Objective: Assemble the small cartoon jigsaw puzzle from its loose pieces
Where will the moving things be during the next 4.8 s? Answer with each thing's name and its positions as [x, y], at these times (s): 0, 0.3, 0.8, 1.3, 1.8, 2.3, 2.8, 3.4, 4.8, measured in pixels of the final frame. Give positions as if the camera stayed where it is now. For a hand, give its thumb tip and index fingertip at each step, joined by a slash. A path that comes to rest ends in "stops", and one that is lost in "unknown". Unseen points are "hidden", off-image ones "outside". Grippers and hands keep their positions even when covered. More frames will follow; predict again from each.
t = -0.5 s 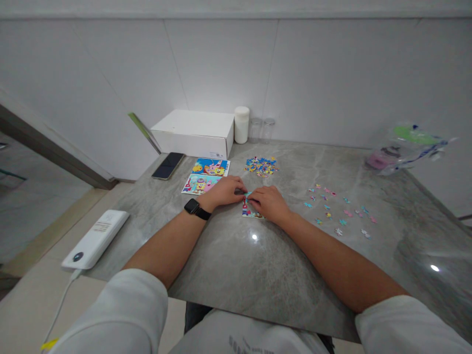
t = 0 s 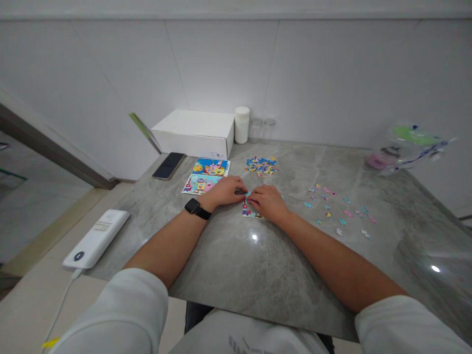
left hand: [244, 198]/[247, 194] [244, 197]/[247, 194] [245, 197]/[247, 194] [245, 197]/[247, 193] [248, 187]/[247, 187] stops
right hand: [249, 202]/[248, 202] [251, 203]/[248, 202] [254, 200]/[249, 198] [258, 198]/[252, 195] [275, 181]/[267, 181] [350, 148]/[342, 148] [343, 176]/[344, 176] [347, 189]/[346, 184] [350, 223]/[344, 219]

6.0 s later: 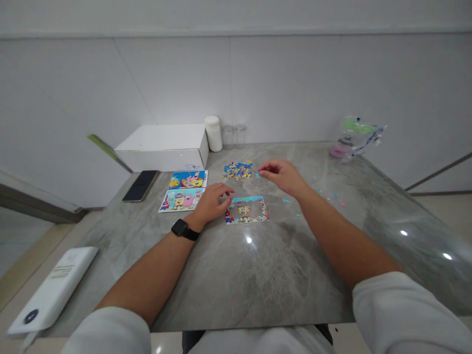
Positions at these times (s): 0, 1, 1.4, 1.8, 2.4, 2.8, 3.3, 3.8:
turquoise puzzle piece: [257, 173] [240, 194] [244, 187] [242, 196] [267, 175] [269, 175] [264, 180] [260, 186]
left hand: [232, 196]/[235, 194] [239, 199]/[240, 193] [237, 197]/[238, 191] [241, 199]/[239, 194] [239, 202]/[241, 198] [240, 202]/[241, 198] [234, 199]/[240, 196] [230, 200]/[240, 198]
right hand: [258, 174]/[259, 174] [243, 194]/[241, 191] [249, 192]/[244, 184] [244, 198]/[241, 195] [271, 178]/[269, 176] [272, 179]/[270, 174] [268, 183]/[264, 179] [264, 188]/[261, 185]

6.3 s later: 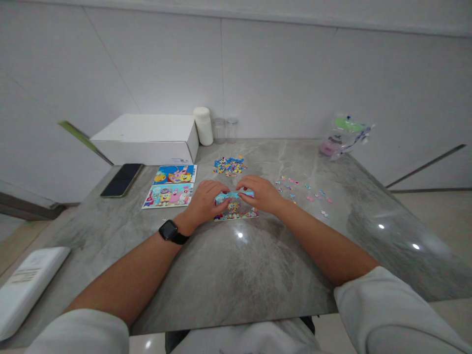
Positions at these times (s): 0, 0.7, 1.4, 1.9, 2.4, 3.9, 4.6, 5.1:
turquoise puzzle piece: [234, 195] [233, 196] [233, 196] [233, 195] [234, 196] [234, 195] [255, 169] [258, 184]
right hand: [239, 195]/[235, 192] [238, 197]/[236, 198] [238, 196]/[237, 197] [237, 197]/[235, 196] [237, 196]/[236, 198] [235, 200]/[231, 194] [260, 173]/[257, 169] [263, 186]/[258, 184]

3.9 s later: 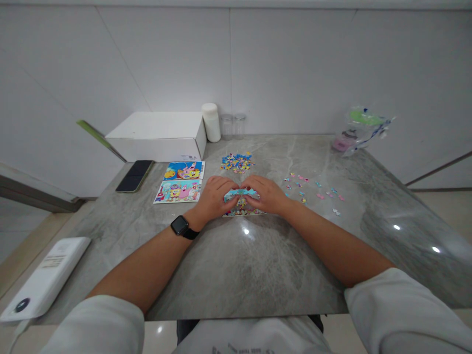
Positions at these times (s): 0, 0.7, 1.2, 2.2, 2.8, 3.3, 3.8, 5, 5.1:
turquoise puzzle piece: [242, 192] [264, 165] [267, 181] [276, 186] [276, 186] [276, 186] [276, 186] hidden hidden
pink and blue puzzle piece: [341, 198] [341, 198] [341, 198] [341, 198] [341, 198] [342, 198] [339, 197] [237, 184] [236, 184]
left hand: [239, 196]/[238, 191] [238, 195]/[239, 189] [239, 197]/[240, 191] [239, 196]/[239, 192] [236, 195]/[237, 191] [235, 195]/[237, 191] [235, 195]/[237, 190] [234, 186]/[232, 188] [233, 186]/[232, 189]
right hand: [243, 196]/[240, 190] [269, 169]/[266, 165] [272, 183]/[266, 181] [319, 163]/[314, 155] [349, 194]/[345, 191] [342, 199]/[340, 198] [341, 201]/[338, 200] [237, 183]/[238, 183] [237, 184]/[237, 185]

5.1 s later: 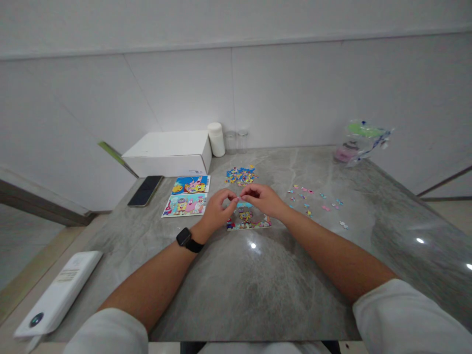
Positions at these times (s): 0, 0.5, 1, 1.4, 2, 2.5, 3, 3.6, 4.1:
pink and blue puzzle piece: [240, 198] [239, 196] [259, 180] [252, 194] [244, 201] [244, 201] [247, 203] [245, 207] [299, 161]
left hand: [237, 199]/[236, 202] [236, 196]/[234, 200] [236, 198]/[235, 198] [238, 199]/[238, 201] [240, 202]/[238, 207] [242, 204]/[239, 208] [242, 206]/[242, 207] [243, 208]/[240, 211] [239, 201]/[238, 205]
right hand: [241, 198]/[241, 198] [241, 196]/[244, 199] [257, 181]/[260, 184] [252, 194]/[256, 196] [244, 201]/[250, 203] [245, 204]/[245, 200] [250, 203]/[250, 203] [249, 209]/[246, 209] [302, 161]/[298, 162]

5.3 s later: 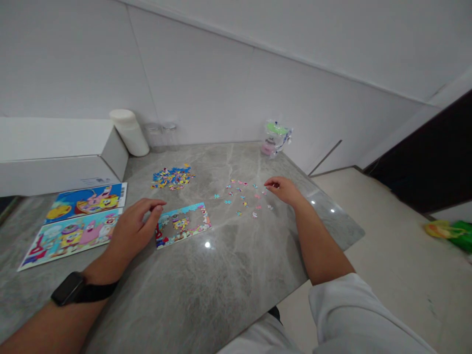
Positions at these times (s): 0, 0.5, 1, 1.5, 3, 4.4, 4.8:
pink and blue puzzle piece: [265, 186] hidden hidden hidden [272, 190] [178, 185] [167, 207]
pink puzzle piece: [257, 196] [257, 197] [257, 198] [253, 196] [251, 204] stops
right hand: [267, 188]/[264, 188] [260, 197]/[260, 197] [259, 197]/[259, 198] [255, 195]/[252, 195] [273, 191]/[271, 191] [174, 189]/[177, 186] [164, 209]/[169, 203]

